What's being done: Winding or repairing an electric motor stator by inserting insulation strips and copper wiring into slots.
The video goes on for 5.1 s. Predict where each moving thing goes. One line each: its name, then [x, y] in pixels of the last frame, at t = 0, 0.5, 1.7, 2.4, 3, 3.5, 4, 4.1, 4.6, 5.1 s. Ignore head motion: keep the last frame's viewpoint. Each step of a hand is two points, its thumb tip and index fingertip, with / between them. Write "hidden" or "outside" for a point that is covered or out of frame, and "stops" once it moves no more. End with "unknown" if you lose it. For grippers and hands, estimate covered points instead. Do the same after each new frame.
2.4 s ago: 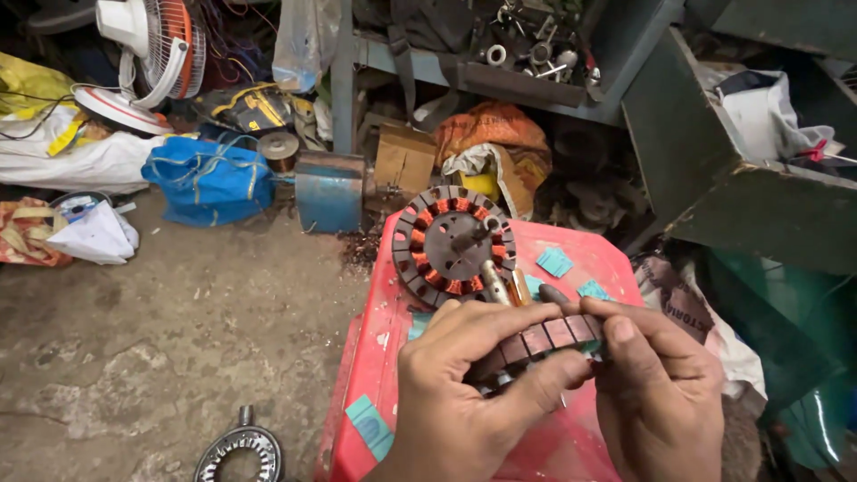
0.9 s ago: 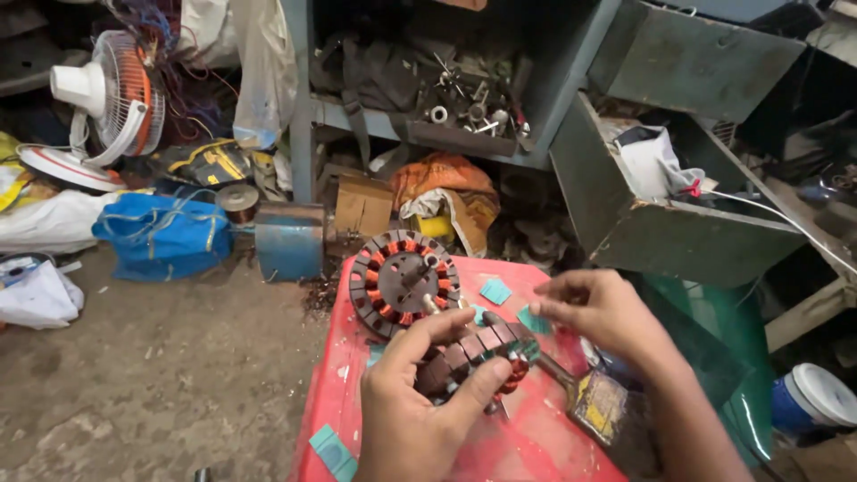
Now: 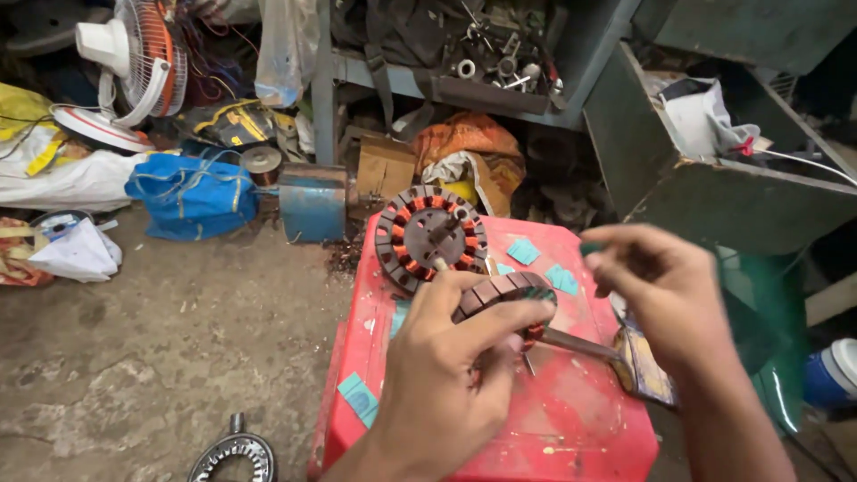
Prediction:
stator with shaft and green slot insulation: [503, 308] [478, 315] [493, 319] [501, 346] [505, 343] [507, 341] [511, 326] [507, 329] [504, 325] [494, 329]
green insulation strip: [591, 249] [527, 342] hidden hidden hidden hidden hidden hidden hidden hidden
green insulation strip: hidden hidden hidden hidden hidden hidden hidden hidden [562, 270] [576, 338]
left hand: [506, 341]/[539, 297] [519, 365]/[505, 350] [488, 362]/[480, 293] [536, 365]/[506, 320] [535, 356]/[513, 315] [522, 351]/[503, 310] [522, 329]/[501, 294] [526, 333]/[503, 297] [500, 343]/[490, 267] [541, 393]/[525, 365]
right hand: [592, 266]/[589, 244] [542, 371]/[551, 352] [524, 341]/[533, 329] [570, 307]/[546, 296] [570, 306]/[540, 296] [574, 301]/[541, 295] [566, 297]/[536, 283] [576, 287]/[547, 279] [571, 284]/[582, 263] [575, 336]/[587, 325]

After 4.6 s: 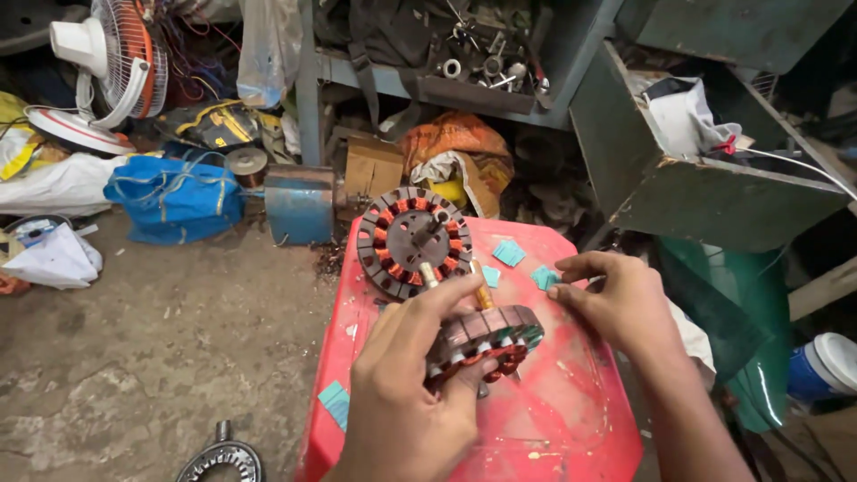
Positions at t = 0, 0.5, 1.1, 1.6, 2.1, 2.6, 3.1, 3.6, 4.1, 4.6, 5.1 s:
stator with shaft and green slot insulation: [485, 341] [473, 348] [470, 339] [471, 338] [469, 352] [466, 357] [472, 364] [461, 345] [473, 350] [481, 356] [476, 347]
green insulation strip: [548, 277] [560, 351] [516, 365] [499, 350] [487, 364] [477, 357] hidden hidden hidden hidden hidden
left hand: [481, 359]/[469, 282] [522, 415]/[505, 385] [503, 385]/[496, 371] [445, 428]/[451, 297] [472, 405]/[462, 324] [494, 370]/[461, 322] [497, 380]/[462, 329] [473, 347]/[447, 311] [492, 356]/[464, 313] [476, 374]/[470, 287] [462, 375]/[505, 325]
right hand: [556, 292]/[567, 269] [559, 349]/[570, 338] [537, 404]/[539, 336] [506, 383]/[522, 357] [532, 398]/[552, 347] [535, 325]/[521, 304] [546, 332]/[534, 311] [531, 311]/[519, 299] [575, 278]/[558, 272] [550, 291]/[559, 267] [547, 291]/[555, 288]

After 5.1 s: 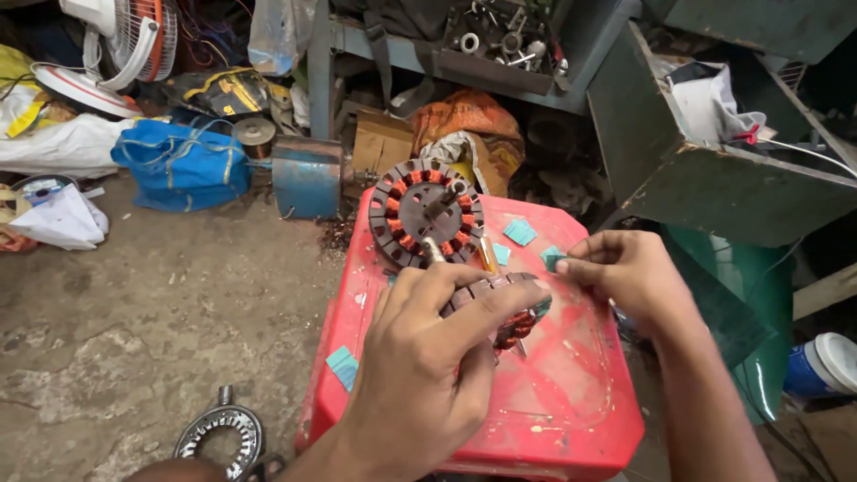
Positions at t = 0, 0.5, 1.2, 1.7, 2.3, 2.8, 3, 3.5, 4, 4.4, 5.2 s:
stator with shaft and green slot insulation: [498, 308] [495, 309] [491, 305] [498, 312] [480, 323] [497, 355] [499, 353] [490, 332] [495, 320] [496, 320] [458, 298]
green insulation strip: [553, 260] [590, 303] [549, 350] [523, 333] [502, 334] [533, 317] [533, 314] hidden hidden hidden hidden
green insulation strip: hidden [548, 273] [548, 273] [548, 273] [548, 273] [548, 273] [548, 273] [548, 273] [548, 273] [561, 268] [623, 301]
left hand: [481, 336]/[531, 287] [534, 360]/[526, 326] [529, 357]/[514, 339] [481, 378]/[489, 283] [523, 359]/[477, 298] [529, 362]/[498, 317] [529, 361]/[496, 315] [503, 335]/[476, 300] [509, 324]/[487, 279] [501, 331]/[470, 265] [484, 345]/[494, 306]
right hand: [562, 268]/[569, 267] [596, 306]/[606, 300] [611, 406]/[576, 338] [533, 351]/[546, 342] [578, 346]/[582, 311] [572, 329]/[561, 323] [573, 327]/[564, 323] [565, 315]/[558, 301] [588, 272]/[577, 261] [569, 274]/[579, 258] [629, 313]/[626, 292]

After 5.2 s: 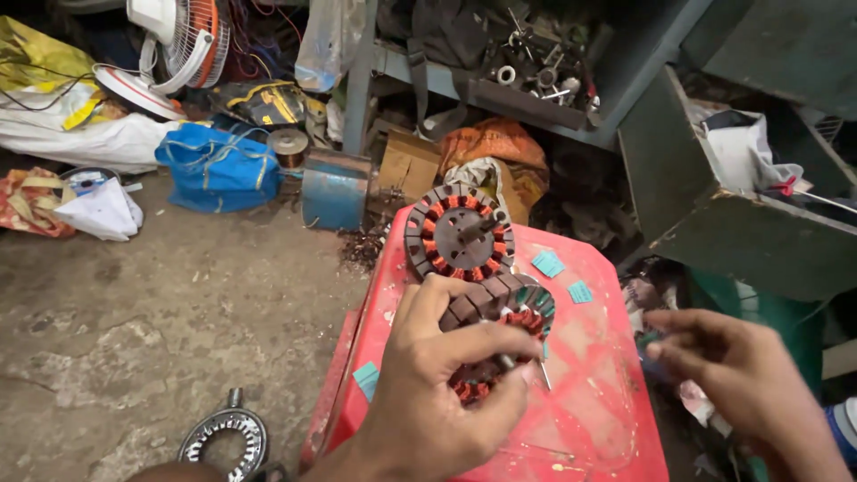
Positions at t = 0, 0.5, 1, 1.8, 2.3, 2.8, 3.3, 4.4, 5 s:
stator with shaft and green slot insulation: [495, 328] [497, 333] [494, 331] [529, 347] [527, 350] [538, 390] [536, 381] [554, 355] [540, 354]
green insulation strip: [649, 343] [549, 378] [545, 381] [561, 370] [561, 382] [573, 356] hidden hidden hidden
left hand: [518, 378]/[532, 340] [533, 382]/[520, 363] [524, 385]/[512, 362] [503, 409]/[521, 320] [514, 397]/[520, 321] [568, 406]/[539, 352] [562, 394]/[536, 344] [567, 376]/[558, 305] [540, 373]/[538, 299]
right hand: [657, 356]/[653, 334] [565, 412]/[576, 397] [573, 433]/[568, 363] [575, 397]/[585, 390] [596, 402]/[580, 395] [616, 358]/[595, 341] [610, 354]/[594, 337] [618, 283]/[624, 274] [609, 326]/[617, 306]

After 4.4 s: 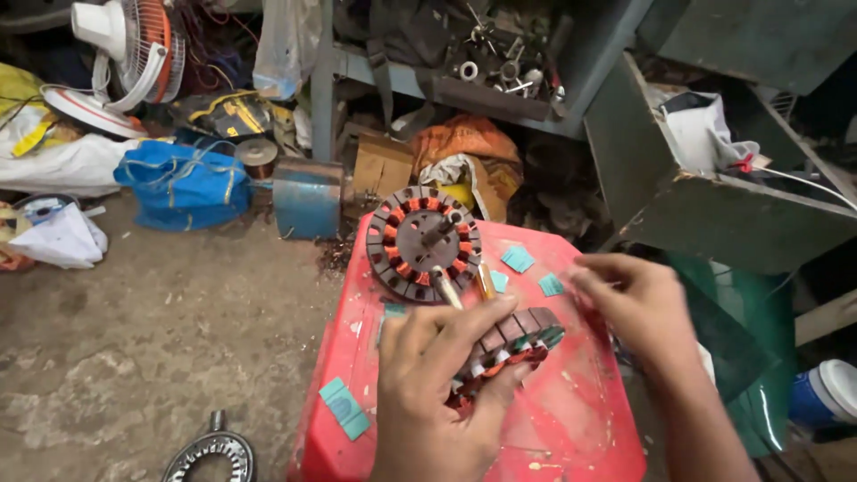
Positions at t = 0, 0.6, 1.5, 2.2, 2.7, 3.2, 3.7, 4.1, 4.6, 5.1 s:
stator with shaft and green slot insulation: [506, 351] [492, 351] [471, 347] [491, 348] [476, 358] [496, 397] [492, 386] [485, 365] [492, 360] [616, 450]
left hand: [522, 370]/[505, 302] [495, 370]/[483, 297] [507, 396]/[499, 375] [468, 430]/[476, 313] [482, 404]/[470, 327] [525, 418]/[493, 363] [521, 406]/[490, 352] [492, 381]/[474, 341] [506, 370]/[481, 330] [579, 465]/[593, 420]
right hand: [578, 271]/[584, 262] [575, 314]/[583, 294] [542, 424]/[551, 336] [534, 390]/[546, 367] [571, 390]/[574, 352] [574, 355]/[559, 338] [571, 347]/[556, 335] [559, 330]/[543, 319] [555, 333]/[544, 320] [659, 371]/[616, 313]

